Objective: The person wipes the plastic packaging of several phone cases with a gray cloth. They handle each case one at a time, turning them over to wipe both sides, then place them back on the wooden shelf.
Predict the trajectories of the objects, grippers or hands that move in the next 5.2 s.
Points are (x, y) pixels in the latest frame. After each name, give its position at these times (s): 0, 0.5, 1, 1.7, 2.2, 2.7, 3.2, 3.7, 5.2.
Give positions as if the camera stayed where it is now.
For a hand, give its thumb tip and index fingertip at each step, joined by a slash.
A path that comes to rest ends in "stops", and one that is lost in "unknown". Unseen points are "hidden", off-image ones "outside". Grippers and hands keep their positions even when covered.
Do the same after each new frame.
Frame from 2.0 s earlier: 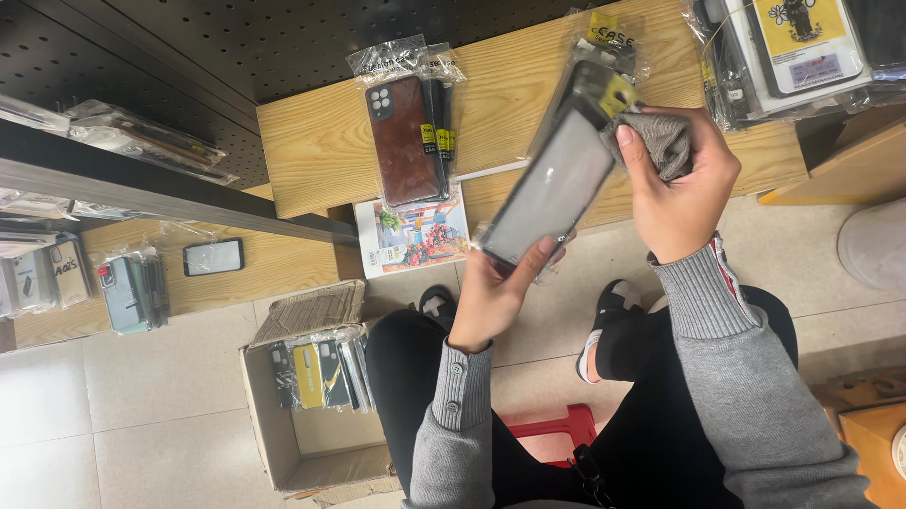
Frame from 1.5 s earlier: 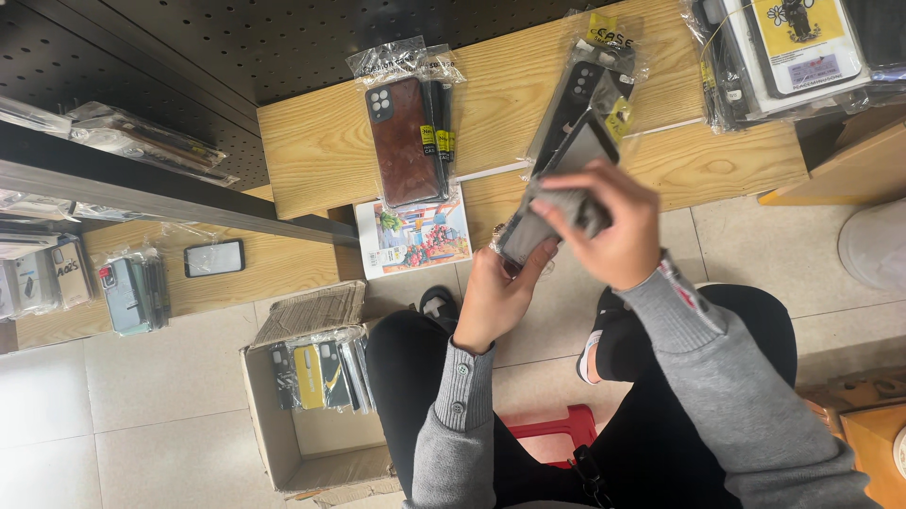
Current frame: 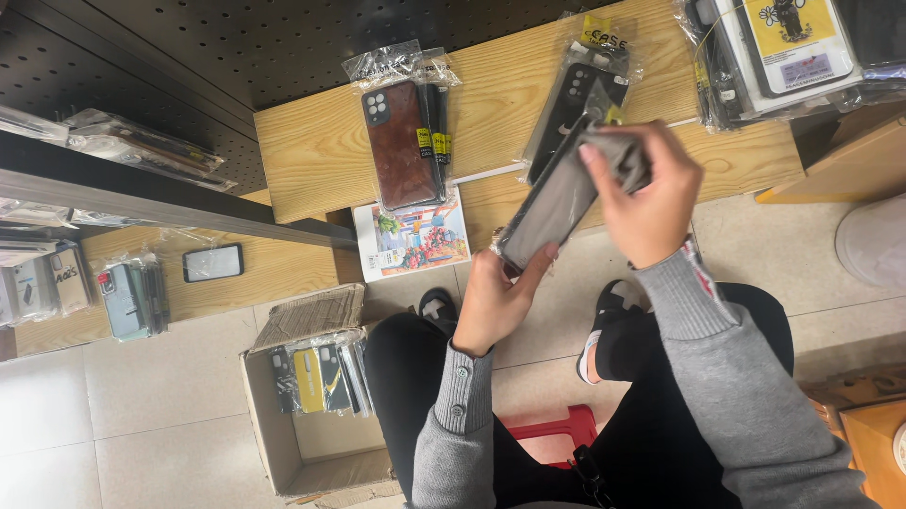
gray cloth: (621, 160) (590, 179) (568, 199) (646, 147) (572, 202) (566, 211) (618, 165) (630, 161) (629, 155)
black phone case in plastic packaging: (553, 198) (534, 188) (505, 177) (540, 185) (552, 200) (546, 197) (554, 201) (556, 197) (525, 181)
left hand: (547, 256)/(544, 253) (530, 246)/(528, 229) (517, 228)/(510, 205) (551, 241)/(545, 211) (542, 256)/(542, 260) (539, 238)/(530, 261) (553, 242)/(542, 262) (556, 246)/(551, 256) (540, 235)/(534, 206)
right hand: (585, 145)/(599, 136) (558, 170)/(566, 155) (532, 197)/(538, 182) (618, 131)/(631, 123) (538, 195)/(545, 181) (530, 208)/(535, 196) (578, 154)/(593, 146) (588, 146)/(605, 140) (596, 141)/(610, 132)

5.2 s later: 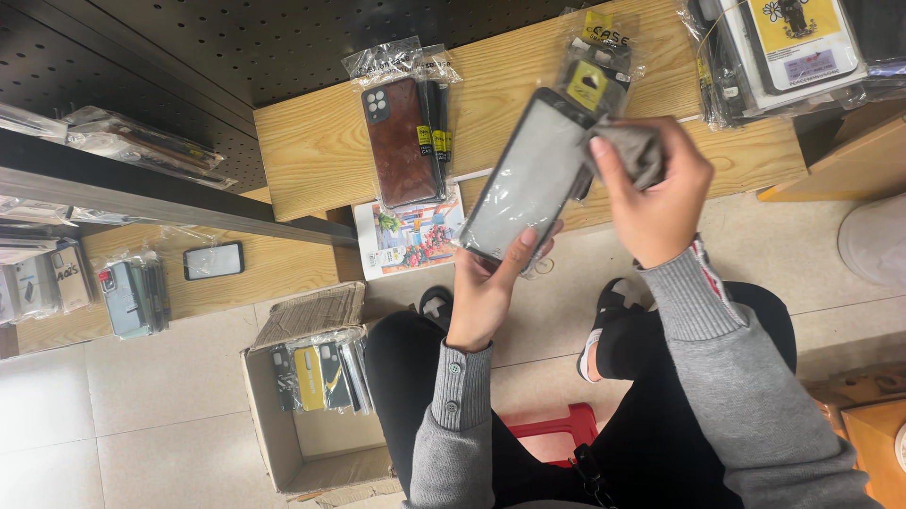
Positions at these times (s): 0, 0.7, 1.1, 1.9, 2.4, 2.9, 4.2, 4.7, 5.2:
gray cloth: (633, 153) (577, 218) (576, 212) (635, 148) (667, 141) (663, 141) (654, 143) stops
black phone case in plastic packaging: (528, 178) (544, 179) (535, 172) (572, 119) stops
left hand: (543, 233)/(537, 204) (533, 237)/(536, 235) (497, 241)/(522, 181) (501, 224)/(484, 187) (430, 219)/(393, 201) (414, 224)/(383, 202) (424, 222)/(409, 201) (420, 218)/(410, 200) (397, 224)/(375, 204)
right hand: (600, 139)/(614, 129) (532, 222)/(540, 207) (526, 208)/(544, 221) (613, 119)/(629, 115) (663, 102)/(668, 113) (655, 107)/(660, 118) (647, 111)/(651, 125) (645, 112)/(652, 126) (640, 113)/(644, 127)

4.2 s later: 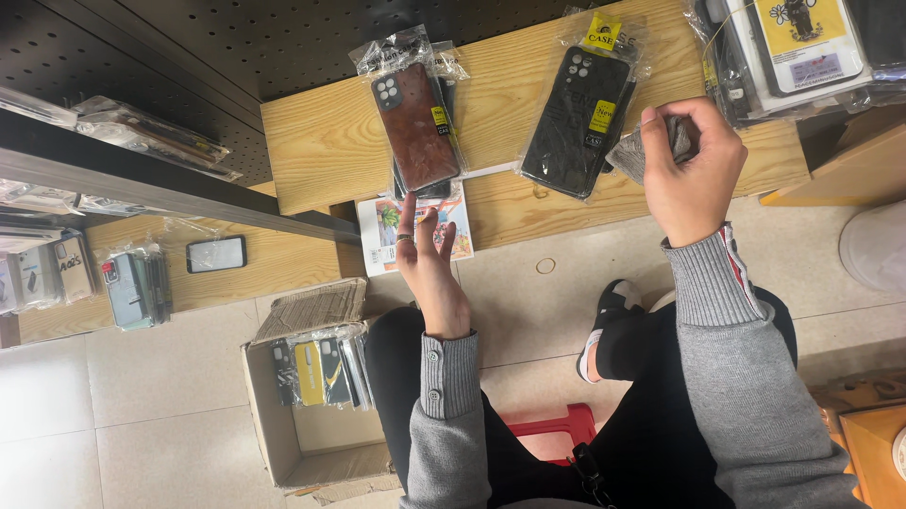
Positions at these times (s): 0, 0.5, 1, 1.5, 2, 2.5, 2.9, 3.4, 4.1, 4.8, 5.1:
gray cloth: (658, 143) (657, 143) (652, 143) (653, 144) (628, 152) (565, 187) (585, 167) (566, 192) (600, 164) (619, 147) (575, 187)
brown phone case in plastic packaging: (415, 127) (415, 125) (410, 128) (429, 151) (454, 170) (489, 174) (527, 183) (511, 184) (518, 190) (540, 203) (517, 187)
left hand: (429, 218)/(413, 197) (424, 213)/(415, 195) (402, 219)/(379, 199) (434, 216)/(406, 198) (444, 212)/(442, 197) (490, 203)/(473, 180) (512, 227)/(498, 186) (522, 238)/(525, 206) (533, 249)/(540, 230) (543, 256)/(555, 240) (520, 247)/(538, 232)
right hand: (652, 111)/(656, 125) (650, 112)/(656, 125) (645, 112)/(649, 126) (646, 112)/(652, 126) (627, 113)/(627, 121) (535, 200)/(545, 162) (555, 166)/(571, 144) (533, 195)/(535, 171) (572, 156)/(577, 141) (588, 137)/(602, 122) (544, 188)/(546, 167)

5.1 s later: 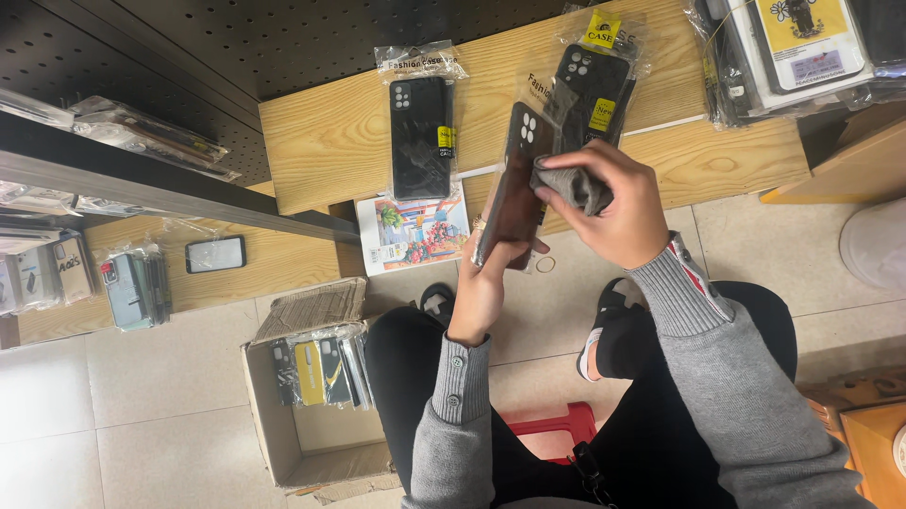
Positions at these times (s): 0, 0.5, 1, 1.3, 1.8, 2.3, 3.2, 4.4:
gray cloth: (575, 187) (571, 193) (580, 187) (569, 204) (561, 218) (572, 195) (587, 184) (573, 207)
brown phone case in plastic packaging: (517, 187) (522, 189) (531, 203) (533, 192) (530, 190) (527, 188) (521, 185) (505, 184)
left hand: (520, 247)/(538, 231) (527, 245)/(544, 247) (535, 248)/(550, 223) (529, 252)/(548, 249) (525, 258)/(541, 246) (527, 259)/(547, 236) (512, 260)/(517, 253) (502, 240)/(509, 233)
right hand: (544, 188)/(546, 167) (541, 188)/(538, 170) (548, 183)/(546, 165) (533, 204)/(532, 189) (519, 228)/(519, 211) (536, 204)/(538, 187) (550, 187)/(555, 172) (534, 217)/(537, 201)

